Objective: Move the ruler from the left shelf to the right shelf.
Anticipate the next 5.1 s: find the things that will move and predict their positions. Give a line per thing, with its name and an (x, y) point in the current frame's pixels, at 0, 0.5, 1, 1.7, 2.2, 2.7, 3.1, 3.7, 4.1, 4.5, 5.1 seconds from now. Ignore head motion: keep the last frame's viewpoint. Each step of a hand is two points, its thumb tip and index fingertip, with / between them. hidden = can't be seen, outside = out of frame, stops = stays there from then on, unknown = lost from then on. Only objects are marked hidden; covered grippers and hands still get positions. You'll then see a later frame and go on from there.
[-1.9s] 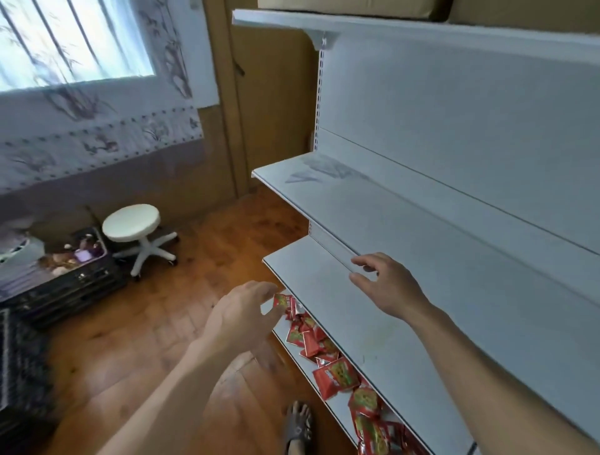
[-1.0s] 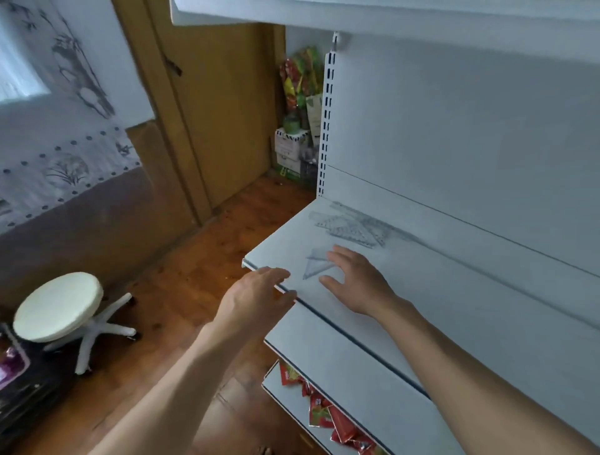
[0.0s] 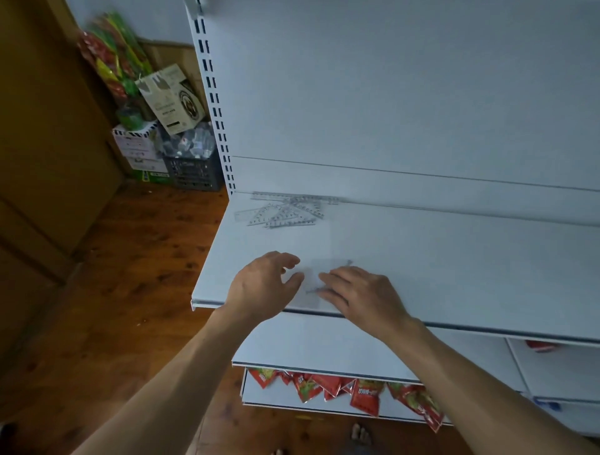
small clear triangle ruler: (324, 276) (328, 269) (417, 276) outside outside outside outside outside outside outside outside
left hand: (304, 267)/(299, 251) (306, 257)/(302, 245) (403, 280)/(407, 267) outside outside outside outside outside outside outside outside
right hand: (322, 289)/(323, 280) (354, 256)/(344, 254) (418, 282)/(409, 282) outside outside outside outside outside outside outside outside

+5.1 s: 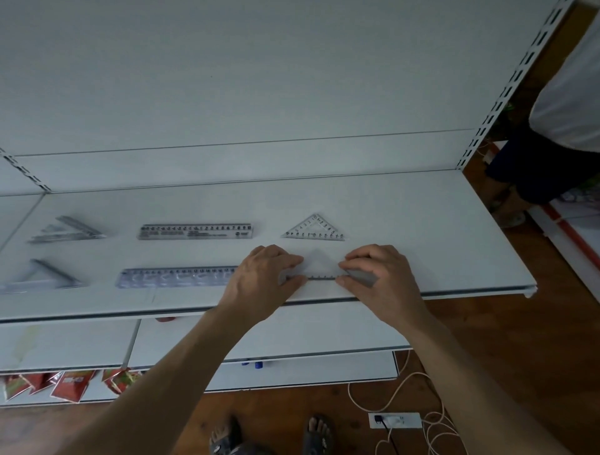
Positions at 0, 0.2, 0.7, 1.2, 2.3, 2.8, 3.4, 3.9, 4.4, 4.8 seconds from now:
small clear triangle ruler: (321, 266) (319, 266) (310, 272) stops
left hand: (302, 276)/(299, 257) (305, 275)/(300, 255) (261, 275)/(257, 253) outside outside outside outside outside outside outside
right hand: (336, 277)/(340, 266) (337, 277)/(340, 266) (328, 256)/(326, 248) (4, 289)/(18, 268) outside outside outside outside outside outside

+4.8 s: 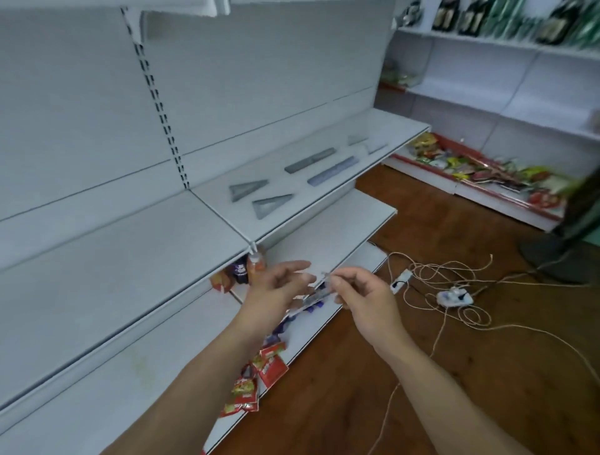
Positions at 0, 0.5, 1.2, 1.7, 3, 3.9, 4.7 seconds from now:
small clear triangle ruler: (317, 289) (388, 235) (392, 152) (375, 137) (367, 151) (367, 152) hidden
left hand: (309, 274)/(311, 262) (388, 210)/(396, 212) (389, 138)/(391, 131) (377, 130)/(372, 120) (374, 144)/(365, 143) (375, 146)/(364, 142) (318, 224)/(295, 227)
right hand: (334, 280)/(328, 278) (407, 223)/(402, 220) (406, 142)/(402, 142) (387, 120)/(384, 118) (386, 138)/(377, 140) (385, 140)/(377, 139) (306, 189)/(293, 186)

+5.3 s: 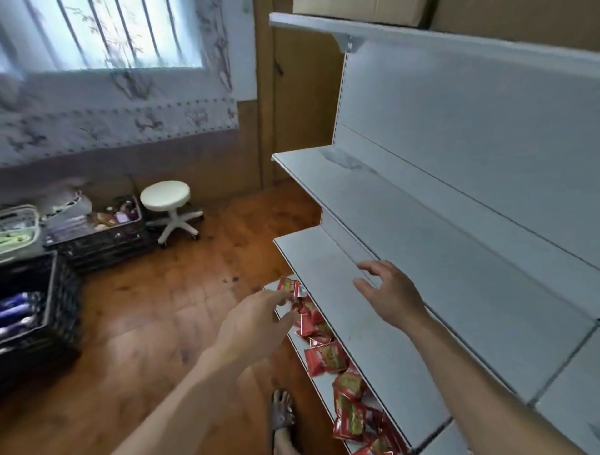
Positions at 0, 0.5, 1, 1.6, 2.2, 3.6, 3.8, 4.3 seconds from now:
clear straight ruler with black markings: hidden hidden (334, 135) (340, 142) (327, 149) (319, 147) (321, 142) (337, 148)
left hand: (300, 308)/(295, 289) (283, 189)/(282, 184) (302, 151)/(307, 148) (316, 149)/(322, 147) (321, 152)/(327, 150) (316, 150)/(321, 148) (320, 141)/(326, 136) (339, 160)/(342, 168)
right hand: (356, 277)/(357, 264) (317, 183)/(319, 179) (321, 159)/(326, 157) (334, 154)/(349, 154) (334, 161)/(347, 158) (331, 165)/(333, 164) (332, 164)/(334, 164) (334, 179)/(337, 181)

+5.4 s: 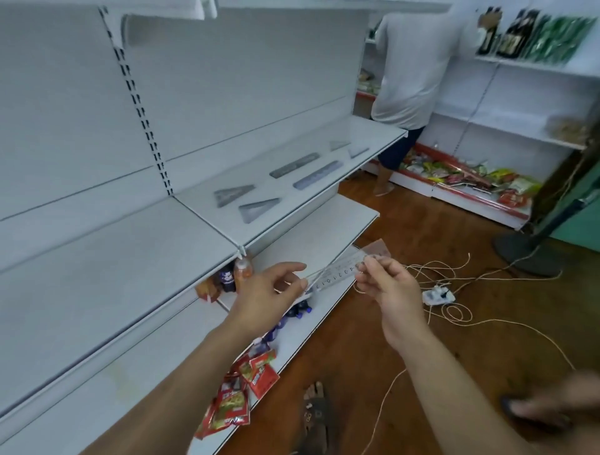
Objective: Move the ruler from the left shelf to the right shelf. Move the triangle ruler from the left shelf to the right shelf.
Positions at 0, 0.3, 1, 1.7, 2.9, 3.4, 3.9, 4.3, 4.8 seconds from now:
clear straight ruler with black markings: (345, 268) (367, 209) (354, 133) (332, 123) (299, 149) (298, 158) stops
left hand: (305, 277)/(308, 262) (327, 219)/(328, 211) (324, 151)/(325, 146) (326, 123)/(320, 122) (284, 163)/(276, 155) (282, 173)/(273, 167) (282, 172)/(277, 168) (282, 171)/(276, 166) (286, 157)/(276, 155)
right hand: (365, 260)/(363, 260) (396, 205)/(392, 205) (356, 138)/(351, 140) (330, 133)/(329, 135) (319, 147)/(311, 144) (315, 153)/(307, 152) (316, 153)/(307, 152) (317, 153)/(307, 152) (306, 144)/(297, 145)

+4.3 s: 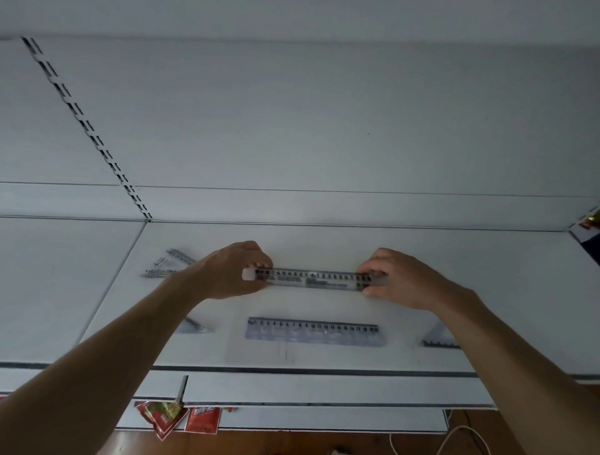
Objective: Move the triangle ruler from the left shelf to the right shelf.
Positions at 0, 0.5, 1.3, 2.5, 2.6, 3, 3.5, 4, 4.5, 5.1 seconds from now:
left hand: (266, 282)/(272, 266) (256, 278)/(252, 261) outside outside outside outside outside outside outside outside
right hand: (360, 288)/(354, 269) (338, 265)/(334, 253) outside outside outside outside outside outside outside outside

